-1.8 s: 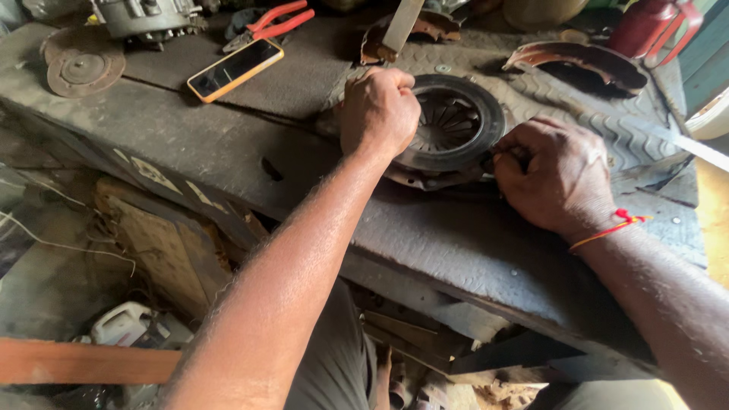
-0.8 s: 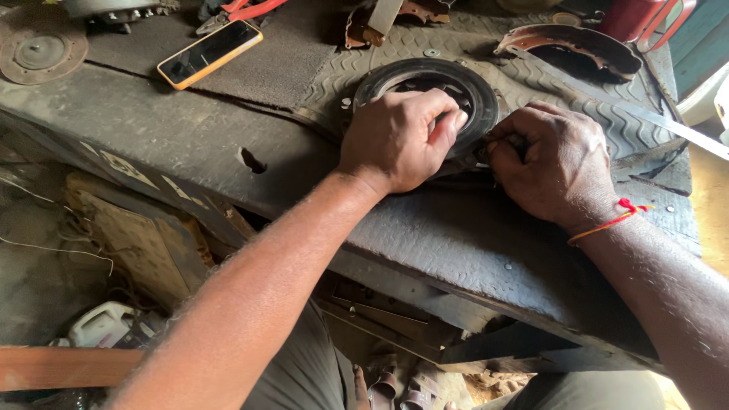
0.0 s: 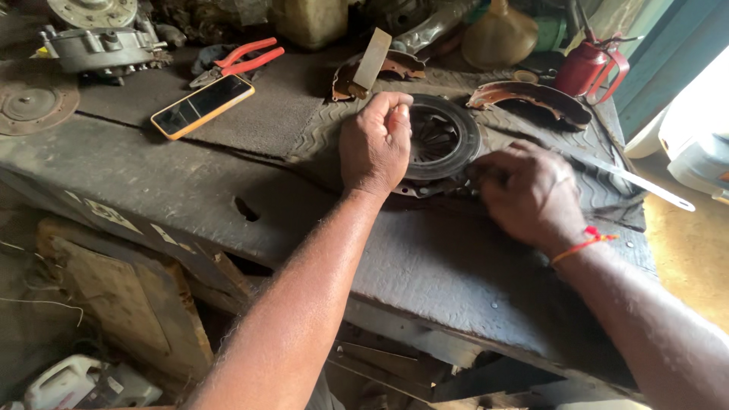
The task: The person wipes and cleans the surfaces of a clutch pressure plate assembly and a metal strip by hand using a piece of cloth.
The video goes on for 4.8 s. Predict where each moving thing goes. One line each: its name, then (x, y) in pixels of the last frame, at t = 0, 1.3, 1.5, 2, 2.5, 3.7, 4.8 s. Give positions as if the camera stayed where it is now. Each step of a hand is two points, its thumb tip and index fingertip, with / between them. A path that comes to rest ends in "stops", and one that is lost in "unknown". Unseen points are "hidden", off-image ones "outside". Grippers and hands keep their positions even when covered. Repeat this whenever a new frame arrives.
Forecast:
small dirty cloth scrap: (476, 174) (475, 168) (477, 168) (462, 178) (447, 188) hidden (455, 169)
left hand: (404, 104)/(410, 102) (402, 103)/(405, 100) (401, 105)/(406, 102) (399, 104)/(406, 101) (394, 103)/(398, 99) (373, 101)/(382, 99) (374, 98)/(384, 96)
right hand: (486, 179)/(474, 170) (489, 188)/(474, 172) (492, 178)/(477, 167) (462, 194)/(443, 185) (462, 206)/(448, 188) (460, 205)/(447, 190) (469, 186)/(459, 175)

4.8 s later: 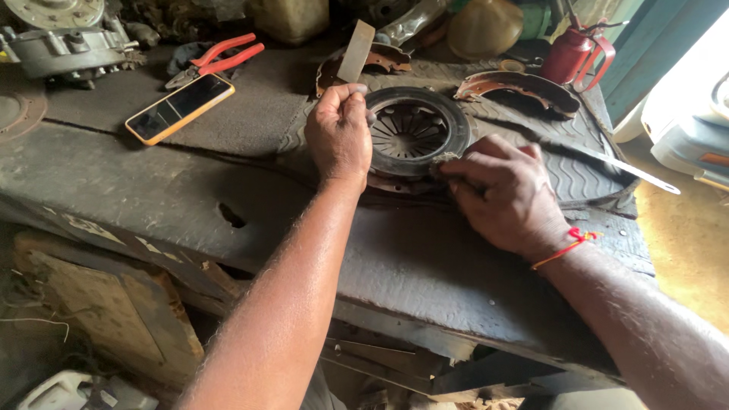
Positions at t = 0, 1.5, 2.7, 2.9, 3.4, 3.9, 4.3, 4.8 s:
round black clutch pressure plate: (409, 132) (411, 139) (409, 143) (409, 143) (407, 145) (415, 145) (405, 149) (410, 152)
small dirty cloth scrap: (444, 165) (503, 155) (464, 184) (479, 166) (450, 190) (495, 163) (523, 143) (527, 155)
left hand: (358, 94)/(368, 92) (479, 162)/(449, 128) (424, 157)/(423, 158) (425, 156)/(424, 157) (421, 160)/(423, 161) (421, 162)/(424, 158) (470, 199)/(430, 159) (426, 213)/(421, 164)
right hand: (459, 182)/(449, 172) (520, 143)/(515, 135) (475, 209)/(449, 194) (486, 195)/(463, 178) (473, 220)/(448, 198) (505, 178)/(487, 165) (535, 148)/(530, 133) (531, 150)/(525, 136)

